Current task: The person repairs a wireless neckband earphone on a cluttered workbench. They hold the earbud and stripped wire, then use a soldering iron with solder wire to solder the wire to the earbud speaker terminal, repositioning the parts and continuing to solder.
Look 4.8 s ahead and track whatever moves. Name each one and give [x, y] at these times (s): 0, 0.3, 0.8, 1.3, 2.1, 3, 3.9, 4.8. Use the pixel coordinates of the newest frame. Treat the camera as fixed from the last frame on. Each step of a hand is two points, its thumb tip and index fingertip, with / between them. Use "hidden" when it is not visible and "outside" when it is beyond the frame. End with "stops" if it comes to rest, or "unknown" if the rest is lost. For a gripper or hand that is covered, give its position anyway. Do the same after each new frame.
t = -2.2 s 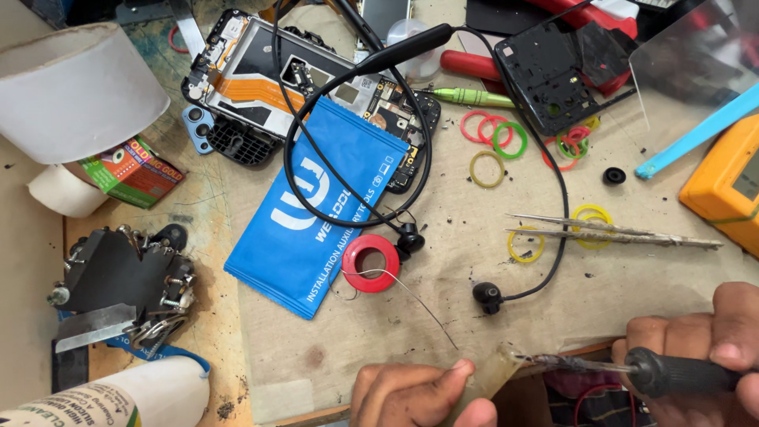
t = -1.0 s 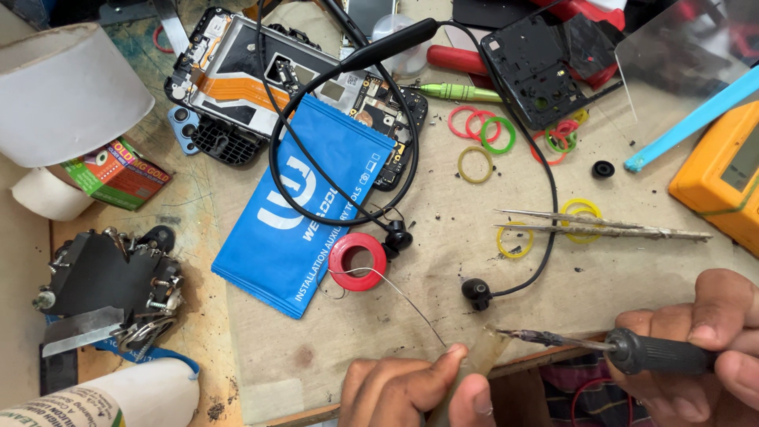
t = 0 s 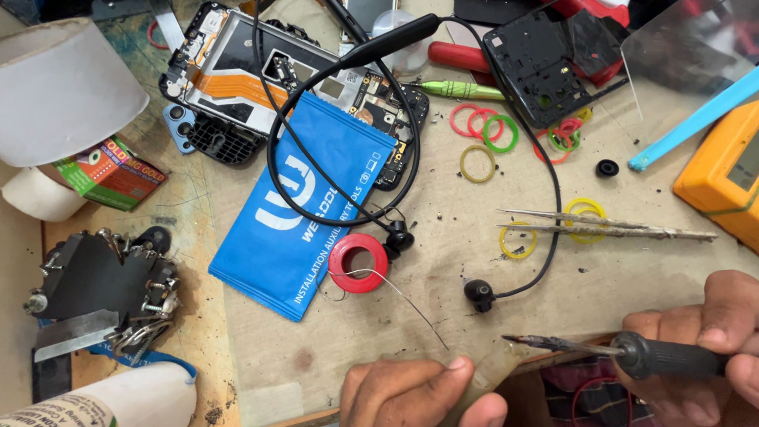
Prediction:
black-handled soldering iron: [646, 357] [647, 361] [648, 364] [649, 365] [664, 367] [646, 358] [699, 328] [630, 366]
translucent hot glue stick: [480, 384] [481, 388] [483, 389] [482, 389] [482, 380] [471, 378] [379, 373] [418, 373]
left hand: [507, 398]/[463, 368] [503, 403]/[463, 370] [500, 404]/[459, 371] [498, 401]/[460, 367] [499, 390]/[463, 365] [496, 389]/[449, 369] [397, 381]/[357, 358] [440, 382]/[408, 372]
right hand: [740, 354]/[716, 346] [737, 354]/[715, 345] [742, 354]/[717, 351] [745, 356]/[719, 346] [752, 361]/[724, 352] [733, 347]/[706, 346] outside/[746, 361] [698, 411]/[710, 378]

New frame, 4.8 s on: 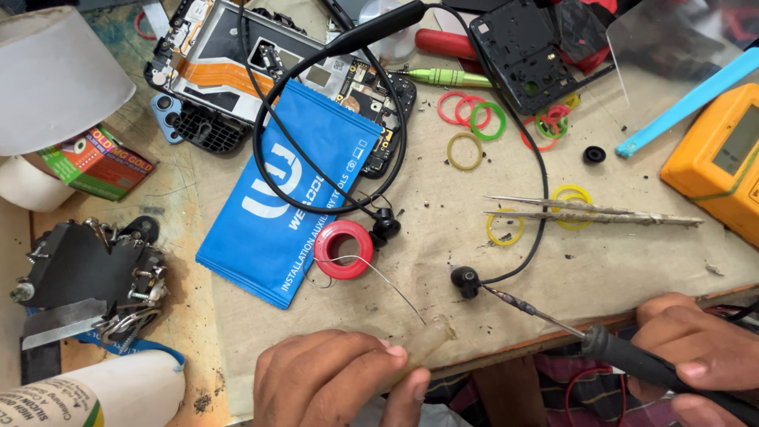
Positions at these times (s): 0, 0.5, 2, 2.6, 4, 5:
black-handled soldering iron: [619, 353] [616, 350] [639, 363] [635, 363] [657, 366] [666, 377]
translucent hot glue stick: [406, 359] [425, 363] [480, 348] [479, 353] [484, 355] [469, 373]
left hand: [428, 368]/[395, 358] [447, 369]/[416, 362] [496, 352]/[461, 354] [494, 351]/[464, 365] [507, 375]/[468, 362] [490, 390]/[449, 365]
right hand: [685, 396]/[696, 363] [676, 387]/[684, 349] [723, 400]/[703, 381] [703, 393]/[692, 383] [720, 388]/[714, 386] [680, 396]/[721, 371]

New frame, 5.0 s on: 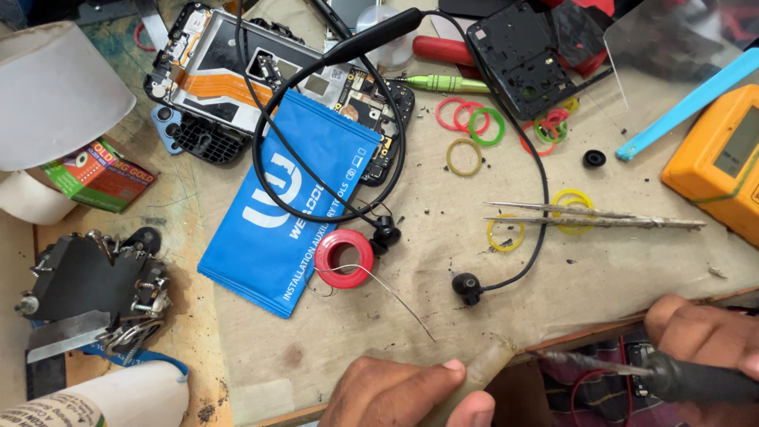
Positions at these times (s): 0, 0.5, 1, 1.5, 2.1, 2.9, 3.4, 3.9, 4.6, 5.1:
black-handled soldering iron: [671, 378] [664, 378] [657, 369] [662, 351] [709, 336] [758, 307] [672, 324] [658, 324] stops
translucent hot glue stick: [472, 381] [478, 382] [479, 378] [385, 410] [231, 354] [252, 312] stops
left hand: [494, 395]/[453, 371] [502, 412]/[460, 378] [499, 401]/[459, 381] [426, 388]/[389, 379] [270, 334]/[230, 334] [410, 337]/[403, 296] [460, 314]/[466, 255] [469, 311]/[469, 251] [475, 320]/[473, 261] [482, 314]/[474, 268]
right hand: [686, 398]/[727, 372] [725, 405]/[722, 385] [689, 390]/[719, 380] [720, 394]/[718, 373] outside outside [754, 362]/[754, 334] [735, 361]/[732, 319] stops

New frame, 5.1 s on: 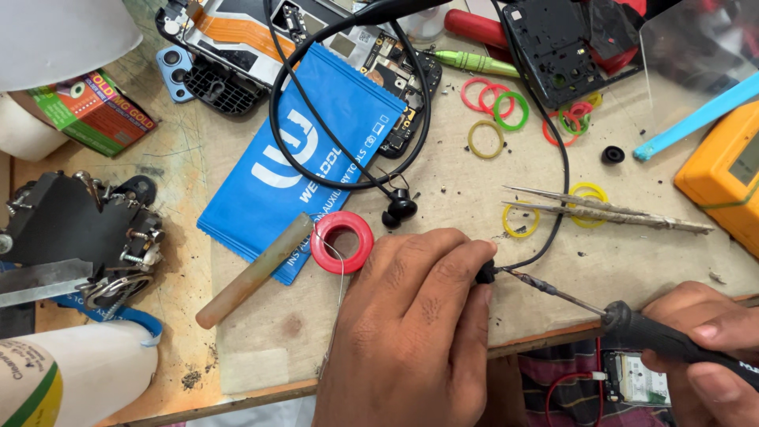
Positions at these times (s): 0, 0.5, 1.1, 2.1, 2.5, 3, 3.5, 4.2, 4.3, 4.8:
black-handled soldering iron: [634, 327] [633, 327] [636, 329] [631, 328] [641, 331] [684, 329] [654, 336] [653, 335] [651, 334] [635, 334]
black neckband earphone earbud: [485, 272] [485, 267] [483, 268] [482, 265] [495, 290] [499, 289] [491, 273] [494, 284] stops
left hand: [485, 296]/[485, 248] [485, 291]/[483, 242] [487, 288]/[474, 246] [487, 282]/[475, 240] [478, 310]/[480, 266] [493, 309]/[492, 271] [485, 299]/[478, 259] [479, 294]/[480, 267] [478, 302]/[479, 272] [489, 315]/[478, 272]
right hand: [703, 365]/[709, 327] [701, 365]/[707, 324] [707, 368]/[707, 326] [700, 369]/[708, 329] [716, 371]/[716, 332] [738, 366]/[711, 374] [728, 378]/[729, 339] [732, 377]/[728, 334] [731, 378]/[727, 334] [709, 379]/[713, 334]

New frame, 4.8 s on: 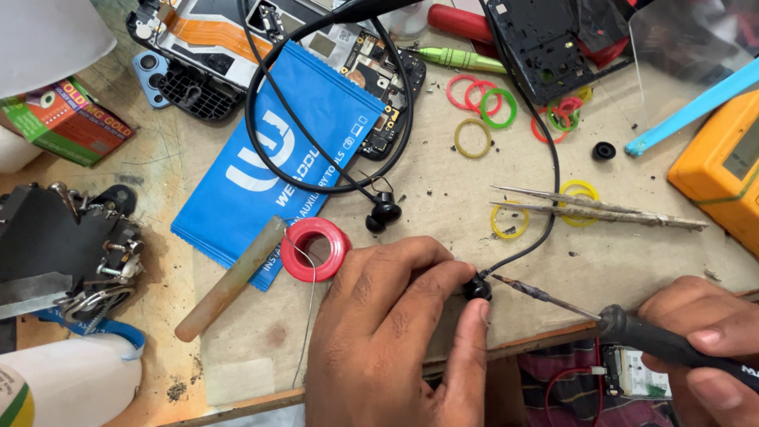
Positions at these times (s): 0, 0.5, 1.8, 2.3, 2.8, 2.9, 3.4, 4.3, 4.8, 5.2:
black-handled soldering iron: [631, 330] [624, 330] [631, 326] [632, 323] [683, 331] [687, 336] [681, 337] [669, 338] stops
left hand: [478, 317]/[466, 274] [478, 316]/[465, 264] [477, 310]/[458, 212] [476, 310]/[458, 210] [482, 321]/[485, 222] [480, 325]/[489, 227] [477, 322]/[492, 226] [482, 329]/[492, 225] [480, 329]/[484, 225] [481, 326]/[479, 221]
right hand: [706, 374]/[709, 330] [691, 371]/[700, 330] [693, 376]/[709, 338] [696, 368]/[711, 326] [726, 376]/[722, 363] [745, 386]/[727, 368] [737, 373]/[727, 362] [701, 371]/[717, 354] [721, 381]/[733, 348] [732, 384]/[732, 347]

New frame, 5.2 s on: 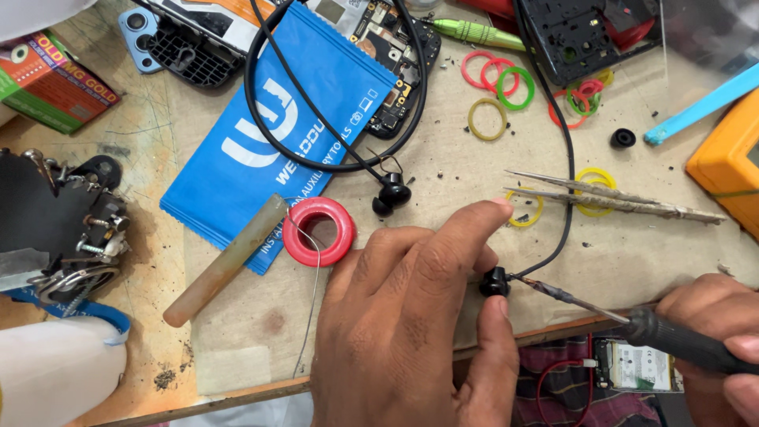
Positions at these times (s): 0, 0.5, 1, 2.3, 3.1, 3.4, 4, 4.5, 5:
black-handled soldering iron: [658, 333] [647, 332] [651, 341] [687, 330] [656, 326] [647, 308] [637, 301] [636, 304] [635, 307]
black neckband earphone earbud: [495, 282] [491, 281] [490, 281] [492, 280] [487, 270] stops
left hand: [487, 316]/[493, 205] [486, 317]/[490, 202] [482, 317]/[487, 209] [495, 306]/[484, 262] [498, 297]/[481, 244] [499, 295]/[470, 242] [496, 300]/[472, 248] [496, 298]/[473, 249] [496, 294]/[473, 243]
right hand: [724, 379]/[726, 342] [722, 381]/[732, 338] [722, 390]/[731, 349] [734, 367]/[710, 362] [735, 373]/[741, 330] [724, 351]/[732, 309] [717, 324]/[714, 290] [712, 330]/[712, 294] [713, 334]/[713, 297]

